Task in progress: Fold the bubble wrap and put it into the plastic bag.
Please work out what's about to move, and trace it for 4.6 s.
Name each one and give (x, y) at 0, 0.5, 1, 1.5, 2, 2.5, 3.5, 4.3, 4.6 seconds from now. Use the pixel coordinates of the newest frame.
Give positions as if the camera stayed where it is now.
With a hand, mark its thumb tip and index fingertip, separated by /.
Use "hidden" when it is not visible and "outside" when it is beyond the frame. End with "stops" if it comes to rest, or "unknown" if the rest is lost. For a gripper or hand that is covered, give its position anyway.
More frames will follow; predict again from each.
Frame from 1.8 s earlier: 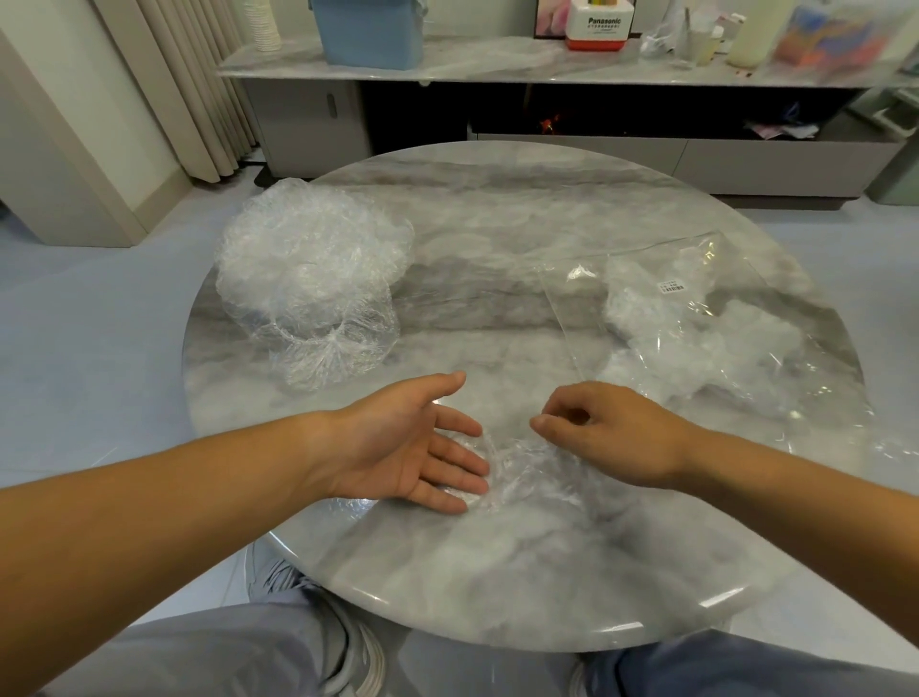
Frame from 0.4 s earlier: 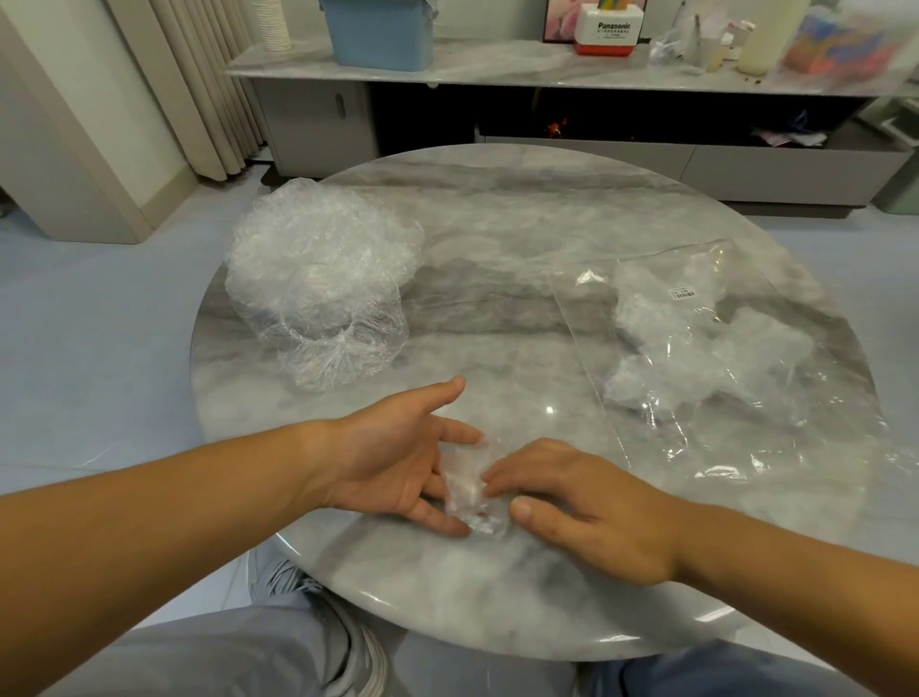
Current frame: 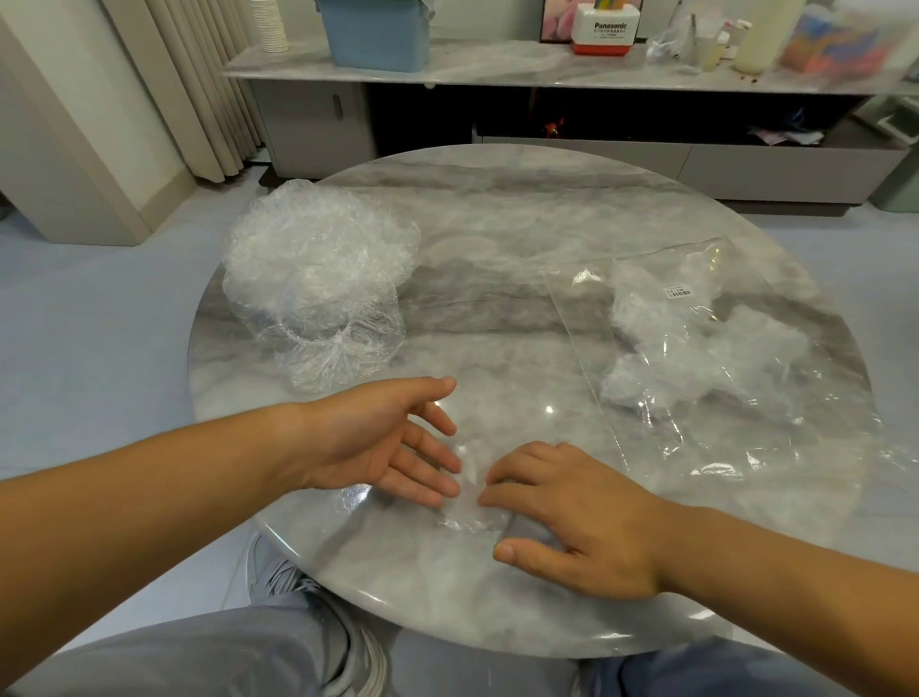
clear plastic cover: (471, 492) (476, 499) (510, 453) (687, 390) (763, 467) (727, 458) (701, 392) hidden hidden
clear plastic bag with label: (708, 355) (708, 355) (708, 355) (708, 355) (708, 355) (720, 361) (678, 345) (690, 348) (690, 348)
left hand: (458, 387)/(458, 436) (464, 416)/(465, 469) (461, 374)/(484, 424) (594, 360)/(610, 371) (742, 480)/(711, 491) (715, 504)/(722, 423) (708, 518)/(714, 427) (615, 422)/(603, 370) (393, 355)/(386, 345)
right hand: (494, 541)/(477, 500) (490, 559)/(465, 497) (518, 434)/(511, 425) (671, 356)/(677, 374) (746, 446)/(748, 458) (777, 375)/(716, 440) (796, 349)/(718, 382) (684, 340)/(662, 373) (487, 339)/(469, 364)

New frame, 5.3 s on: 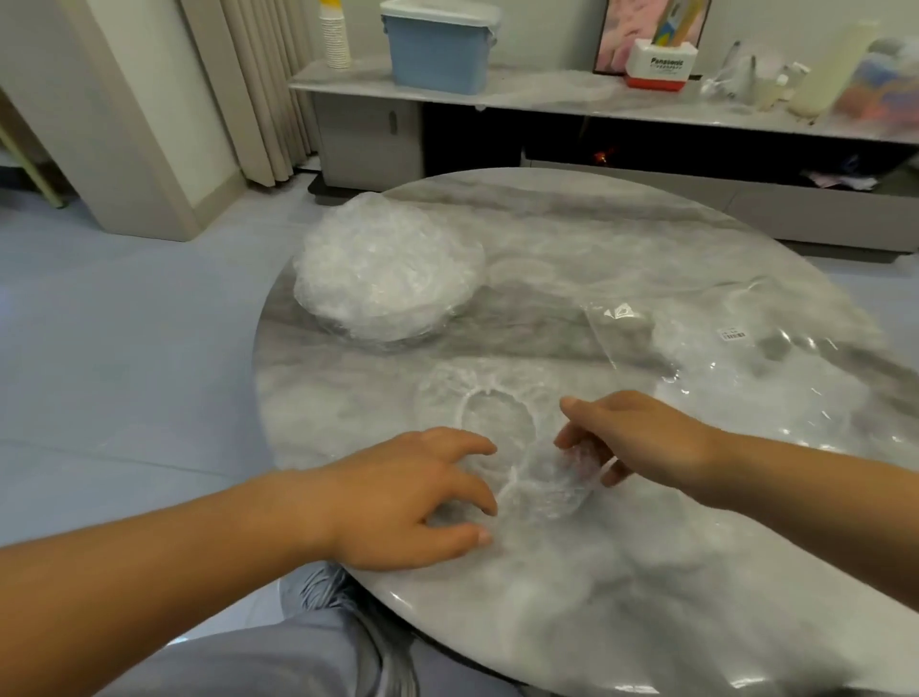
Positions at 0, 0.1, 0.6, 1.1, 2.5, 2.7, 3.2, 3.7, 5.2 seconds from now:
clear plastic cover: (505, 438) (544, 453) (557, 465) (556, 462) (540, 479) (543, 478) (534, 499) (541, 506) (613, 521)
left hand: (490, 530)/(506, 504) (502, 557)/(517, 533) (529, 565)/(527, 536) (537, 491)/(532, 513) (529, 440)/(490, 402) (508, 403)/(511, 443) (502, 443)/(492, 468) (513, 483)/(472, 500) (569, 441)/(571, 488)
right hand: (562, 399)/(560, 451) (601, 433)/(605, 480) (597, 587)/(588, 532) (584, 540)/(590, 541) (572, 424)/(578, 396) (583, 413)/(574, 402) (585, 508)/(607, 543) (576, 473)/(571, 481) (652, 490)/(619, 484)

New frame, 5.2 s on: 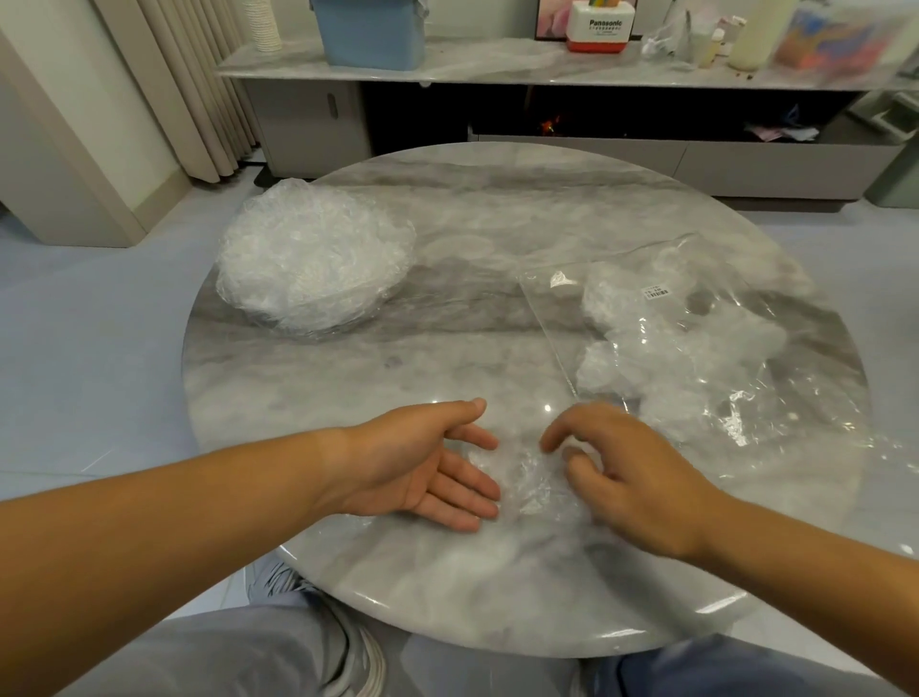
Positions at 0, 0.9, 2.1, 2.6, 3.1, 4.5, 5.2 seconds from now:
clear plastic cover: (528, 481) (486, 477) (472, 487) (491, 472) (495, 467) outside (903, 420)
left hand: (485, 409)/(497, 455) (484, 398)/(499, 438) (490, 437)/(488, 491) (478, 445)/(486, 456) (465, 451)/(494, 448) (716, 522)/(702, 438) (729, 524)/(710, 426)
right hand: (562, 448)/(535, 446) (499, 499)/(477, 494) (488, 563)/(463, 506) (502, 551)/(470, 500) (505, 567)/(485, 476) (851, 403)/(779, 491) (818, 381)/(752, 412)

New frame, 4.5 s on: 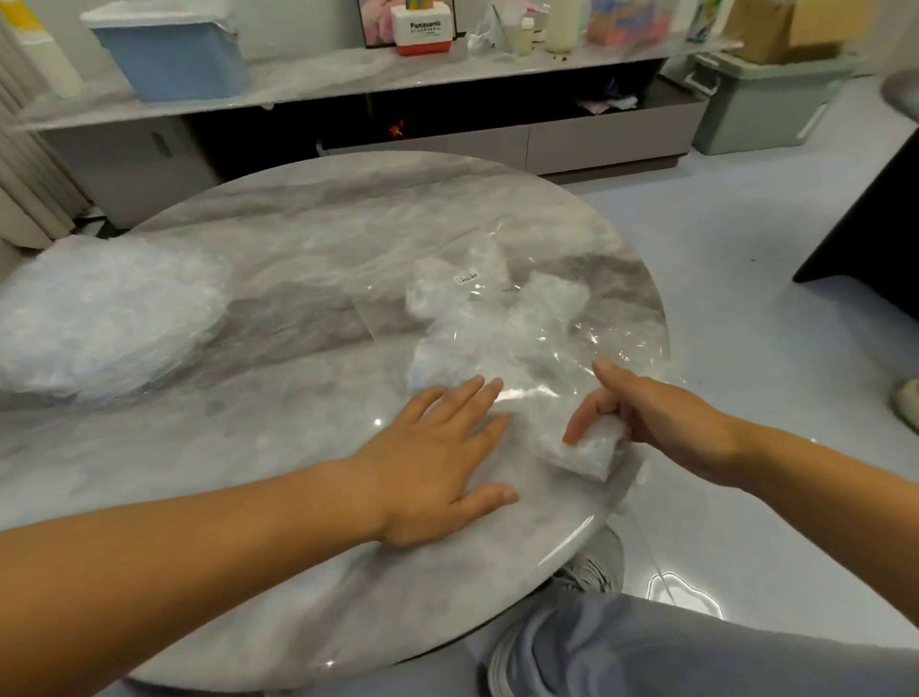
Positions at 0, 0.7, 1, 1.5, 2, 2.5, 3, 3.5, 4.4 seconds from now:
clear plastic cover: (589, 446) (532, 372) (501, 366) (501, 366) (501, 366) hidden hidden hidden hidden
clear plastic bag with label: (510, 345) (504, 330) (504, 328) (497, 328) (496, 328) (508, 316) stops
left hand: (513, 487)/(510, 409) (512, 489)/(509, 397) (511, 490)/(509, 397) (504, 484)/(505, 396) (501, 491)/(510, 406) (252, 370)/(256, 355) (118, 382)/(116, 407) (136, 383)/(143, 336) (230, 570)/(238, 554)
right hand: (595, 351)/(568, 442) (587, 334)/(553, 373) (586, 348)/(544, 390) (558, 304)/(525, 352) (568, 341)/(560, 394) (332, 365)/(347, 392) (154, 366)/(172, 364) (173, 357)/(202, 360) (294, 542)/(329, 549)

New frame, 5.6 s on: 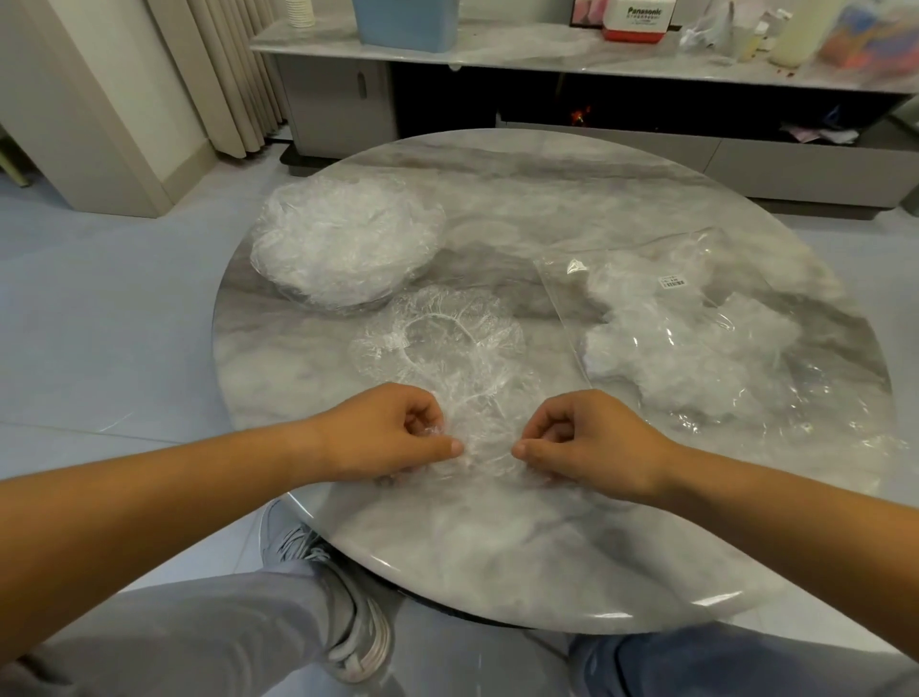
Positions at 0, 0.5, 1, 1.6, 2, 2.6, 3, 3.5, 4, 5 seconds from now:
clear plastic cover: (485, 428) (474, 438) (471, 446) (464, 453) (450, 455) (444, 457) (465, 456) (536, 473) (545, 476) (484, 464)
left hand: (466, 446)/(437, 443) (441, 437)/(415, 397) (441, 367)/(451, 404) (454, 457)/(410, 410) (452, 457)/(397, 408) (430, 441)/(414, 432) (467, 402)/(464, 429) (492, 402)/(500, 442) (503, 405)/(517, 450) (494, 451)/(474, 437)
right hand: (511, 449)/(526, 455) (510, 441)/(529, 418) (515, 387)/(510, 405) (500, 461)/(506, 461) (492, 518)/(470, 470) (491, 533)/(474, 471) (491, 544)/(466, 469) (541, 437)/(559, 413) (554, 465)/(584, 460) (495, 554)/(475, 480)

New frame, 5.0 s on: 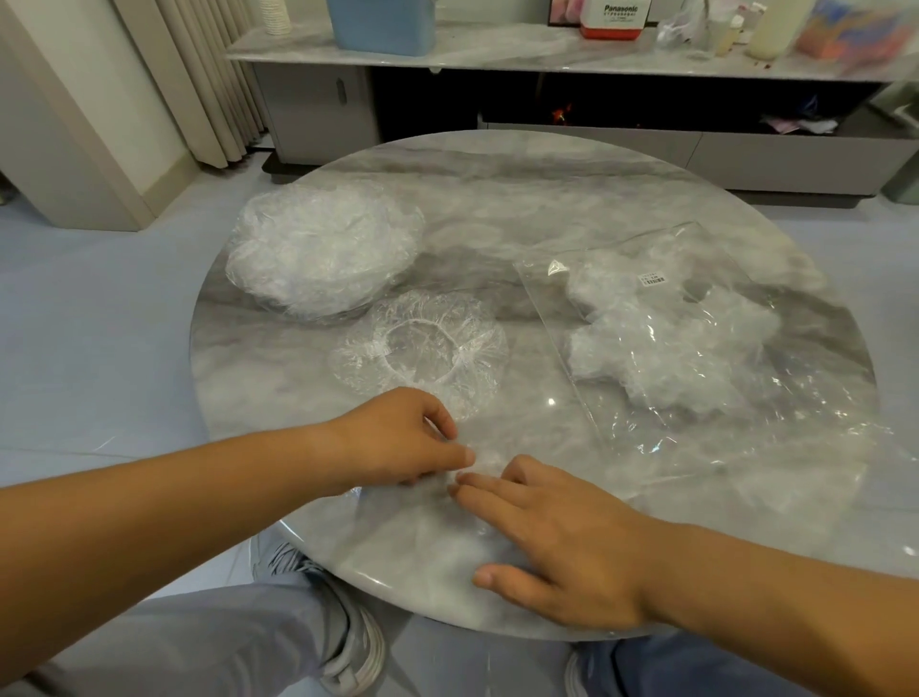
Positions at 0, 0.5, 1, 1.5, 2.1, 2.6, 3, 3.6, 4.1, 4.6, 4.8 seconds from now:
clear plastic cover: (467, 471) (477, 488) (624, 403) (714, 448) (710, 451) (688, 426) (696, 425) (632, 380) (632, 380) hidden hidden
left hand: (476, 458)/(456, 444) (476, 467)/(462, 470) (601, 378)/(592, 385) (688, 464)/(668, 475) (682, 499)/(681, 404) (673, 510)/(670, 416) (666, 517)/(673, 421) (673, 539)/(684, 441) (645, 525)/(674, 441) (449, 424)/(426, 437) (415, 467)/(427, 431)
right hand: (477, 565)/(457, 488) (521, 599)/(493, 538) (620, 393)/(610, 399) (716, 453)/(725, 451) (700, 446)/(729, 454) (697, 432)/(685, 426) (706, 407)/(703, 421) (726, 346)/(644, 393) (735, 392)/(710, 422) (537, 358)/(510, 414) (475, 422)/(460, 445)

